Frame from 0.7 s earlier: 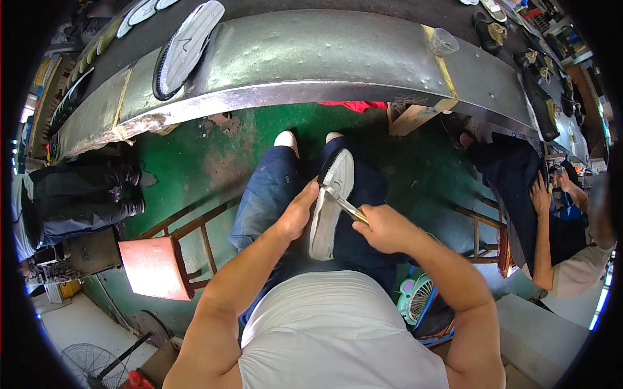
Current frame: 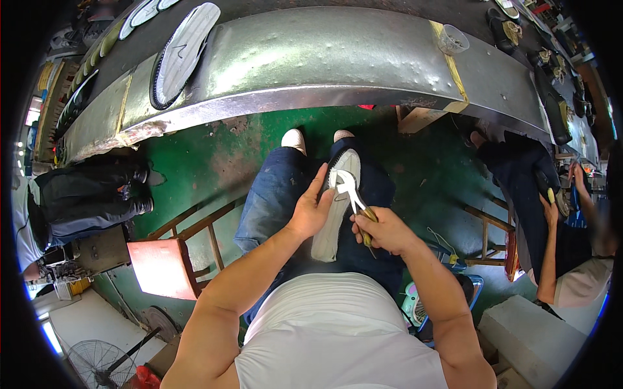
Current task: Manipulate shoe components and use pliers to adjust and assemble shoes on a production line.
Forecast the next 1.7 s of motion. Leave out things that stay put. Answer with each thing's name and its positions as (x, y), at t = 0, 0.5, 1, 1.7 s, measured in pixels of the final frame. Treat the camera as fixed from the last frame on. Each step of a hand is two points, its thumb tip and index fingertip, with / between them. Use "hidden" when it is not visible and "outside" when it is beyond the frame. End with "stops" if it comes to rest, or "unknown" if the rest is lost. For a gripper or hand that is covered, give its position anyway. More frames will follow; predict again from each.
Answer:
metal lasting pliers: (357, 205) (370, 194) (358, 186) (356, 235)
left hand: (332, 190)/(325, 164) (333, 192)/(344, 176) (340, 199)/(324, 172) (342, 198)/(339, 183)
right hand: (352, 221)/(354, 227) (375, 198)/(366, 208) (363, 199)/(370, 205) (371, 250)/(370, 229)

